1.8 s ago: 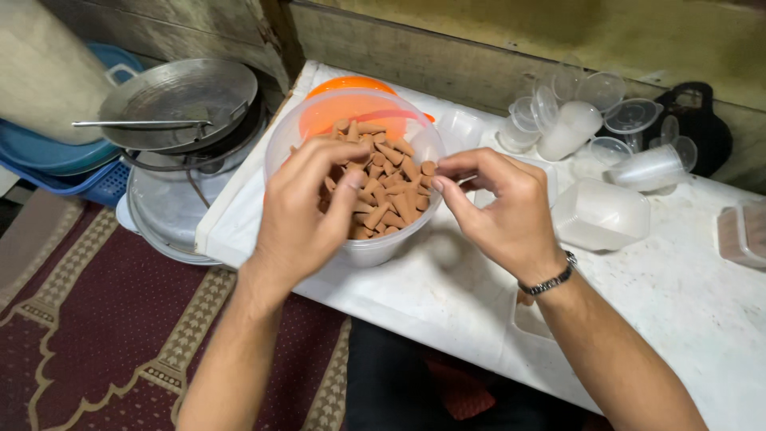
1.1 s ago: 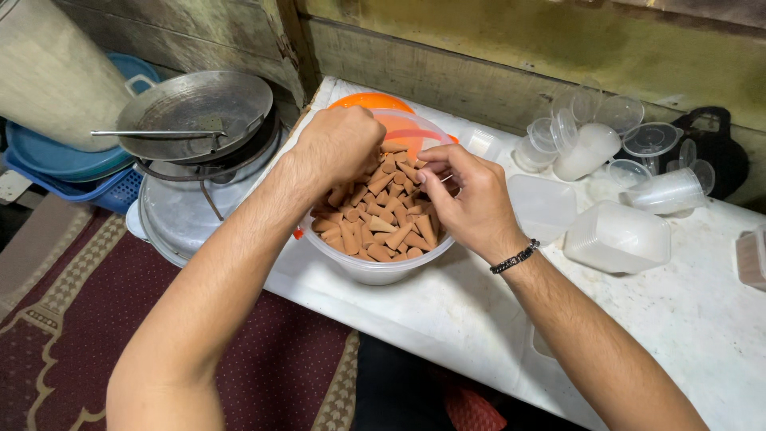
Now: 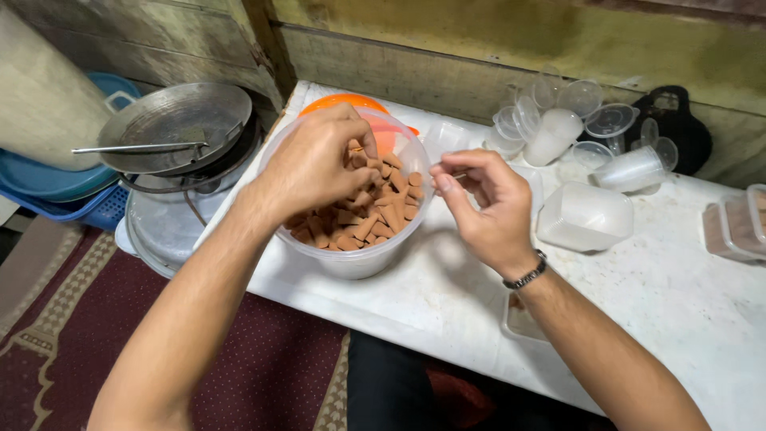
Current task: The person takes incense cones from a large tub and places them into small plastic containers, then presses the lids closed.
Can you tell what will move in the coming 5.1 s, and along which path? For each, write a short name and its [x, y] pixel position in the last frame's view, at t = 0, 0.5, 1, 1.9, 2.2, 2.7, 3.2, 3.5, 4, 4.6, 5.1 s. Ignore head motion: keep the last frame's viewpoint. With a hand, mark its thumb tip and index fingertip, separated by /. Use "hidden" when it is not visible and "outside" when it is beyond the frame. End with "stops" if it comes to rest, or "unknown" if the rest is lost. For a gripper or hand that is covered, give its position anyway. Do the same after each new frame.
brown incense cone: hidden [565, 315] [564, 315] [546, 306] stops
left hand: [362, 171]/[362, 159] [543, 329]/[560, 317] [546, 337]/[567, 292] [518, 345]/[534, 278] [518, 343]/[535, 276] [519, 345]/[535, 277] [521, 345]/[537, 278] [520, 345]/[536, 279] [518, 349]/[538, 277] [448, 266]/[452, 216] [304, 181]/[319, 156]
right hand: [443, 176]/[445, 159] [587, 318]/[600, 296] [567, 326]/[564, 316] [545, 314]/[541, 308] [548, 315]/[545, 309] [549, 321]/[556, 318] [543, 318]/[547, 315] [543, 319]/[547, 316] [551, 324]/[556, 319] [485, 239]/[482, 222] [375, 156]/[365, 146]

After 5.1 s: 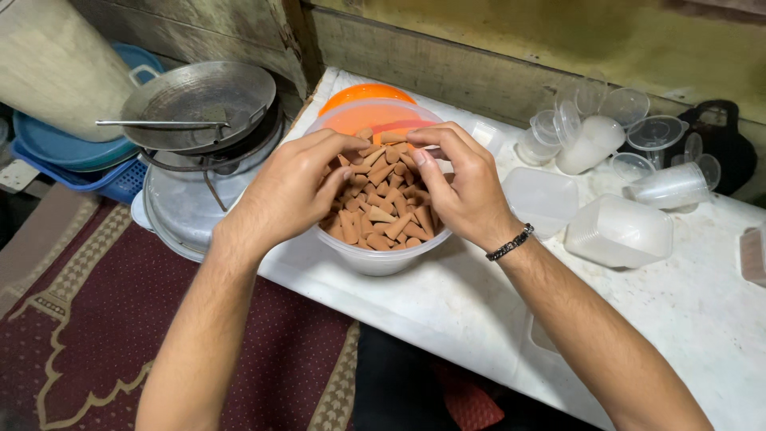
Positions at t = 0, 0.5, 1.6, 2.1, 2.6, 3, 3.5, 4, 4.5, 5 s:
brown incense cone: hidden hidden hidden [536, 279] [665, 373] [609, 336] [579, 326] stops
left hand: [345, 171]/[363, 148] [348, 182]/[351, 175] [362, 181]/[363, 175] [528, 279]/[533, 273] [643, 372]/[655, 364] [575, 360]/[586, 279] [546, 365]/[568, 289] stops
right hand: [422, 152]/[411, 140] [418, 159]/[412, 141] [418, 155]/[414, 141] [575, 274]/[571, 252] [661, 381]/[672, 370] [612, 342]/[616, 331] [583, 332]/[582, 325] [587, 335]/[589, 329] [586, 338]/[594, 338] [586, 342]/[585, 341]

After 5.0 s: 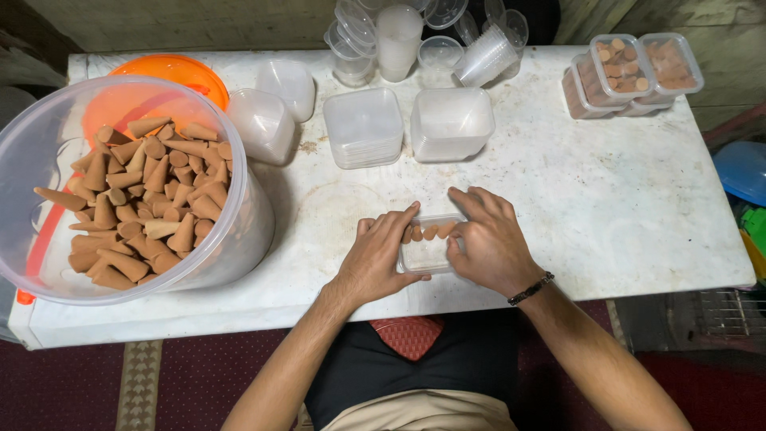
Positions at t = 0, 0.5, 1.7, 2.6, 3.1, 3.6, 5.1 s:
left hand: [425, 277]/[419, 206] [425, 276]/[419, 206] [427, 278]/[418, 204] [255, 290]/[242, 229] [34, 196]/[33, 164] [72, 190]/[83, 182] [133, 164]/[129, 159]
right hand: [454, 244]/[456, 242] [453, 243]/[452, 241] [476, 238]/[469, 236] [300, 191]/[285, 201] [143, 119]/[104, 120] [164, 133]/[126, 128] [168, 136]/[130, 126]

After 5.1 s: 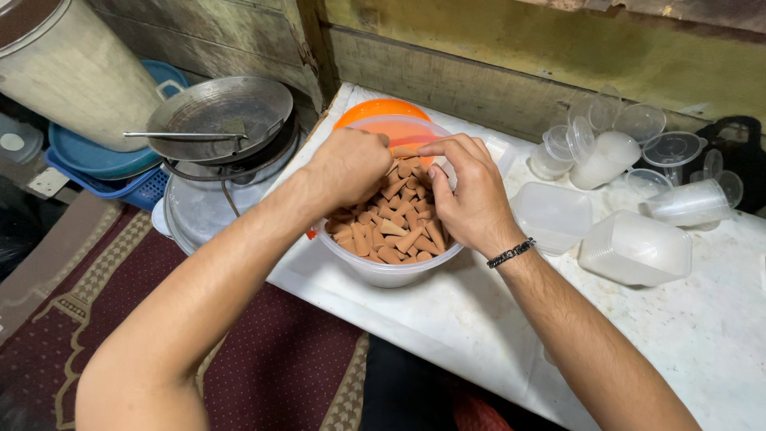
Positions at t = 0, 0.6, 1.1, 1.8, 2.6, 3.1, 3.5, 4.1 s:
brown incense cone: hidden [404, 170] [434, 187] [598, 344] [564, 340] [547, 338] hidden hidden
left hand: [377, 172]/[376, 168] [398, 175]/[404, 166] [431, 190]/[427, 177] [548, 298]/[558, 283] [543, 319]/[555, 311] [541, 317]/[553, 307] [537, 317]/[554, 299] [397, 179]/[403, 177]
right hand: [437, 169]/[422, 154] [420, 175]/[418, 169] [445, 187]/[444, 180] [620, 354]/[617, 344] [553, 345]/[553, 342] [566, 349]/[560, 337] [572, 293]/[564, 281] [467, 154]/[451, 134]

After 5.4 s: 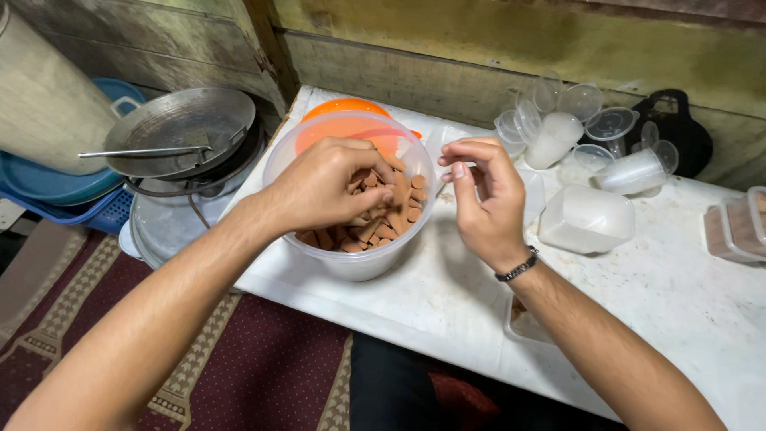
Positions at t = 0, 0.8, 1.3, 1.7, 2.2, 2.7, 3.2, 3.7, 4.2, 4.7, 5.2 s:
brown incense cone: hidden [584, 347] [558, 326] [532, 318] [527, 317] stops
left hand: [385, 197]/[387, 186] [587, 354]/[585, 347] [527, 277]/[537, 260] [520, 293]/[529, 277] [520, 294]/[528, 286] [520, 295]/[529, 285] [519, 292]/[527, 278] [385, 165]/[389, 161] [380, 167]/[384, 162] [388, 160]/[384, 166] [366, 168]/[362, 169]
right hand: [461, 161]/[451, 148] [597, 356]/[593, 338] [570, 333]/[572, 324] [545, 328]/[541, 319] [539, 326]/[536, 317] [545, 329]/[538, 315] [538, 287]/[536, 273] [434, 169]/[418, 159] [430, 171]/[413, 164] [435, 171]/[415, 165] [455, 186]/[443, 181]

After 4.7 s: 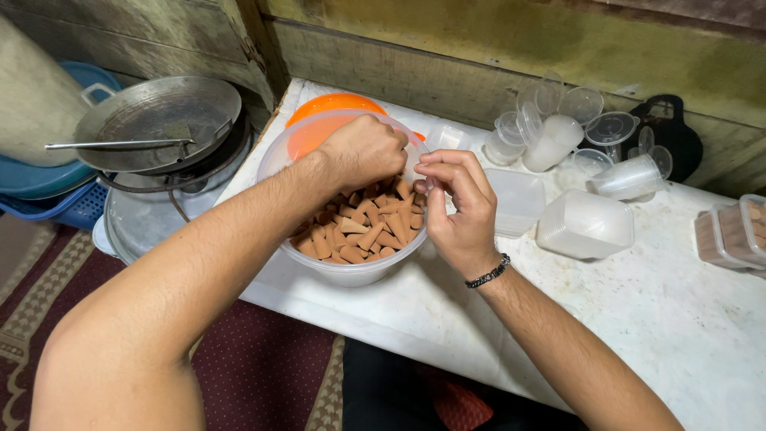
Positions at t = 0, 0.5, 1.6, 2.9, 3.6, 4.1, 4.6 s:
brown incense cone: hidden hidden [594, 323] [543, 328] [538, 329] [538, 329] hidden
left hand: [384, 159]/[380, 165] [364, 169]/[360, 170] [577, 327]/[550, 312] [520, 294]/[530, 293] [519, 294]/[525, 286] [514, 304]/[519, 296] [346, 226]/[349, 221]
right hand: [438, 175]/[418, 168] [460, 192]/[449, 186] [595, 331]/[601, 324] [543, 337]/[543, 326] [553, 341]/[550, 325] [544, 293]/[549, 285] [411, 157]/[390, 149]

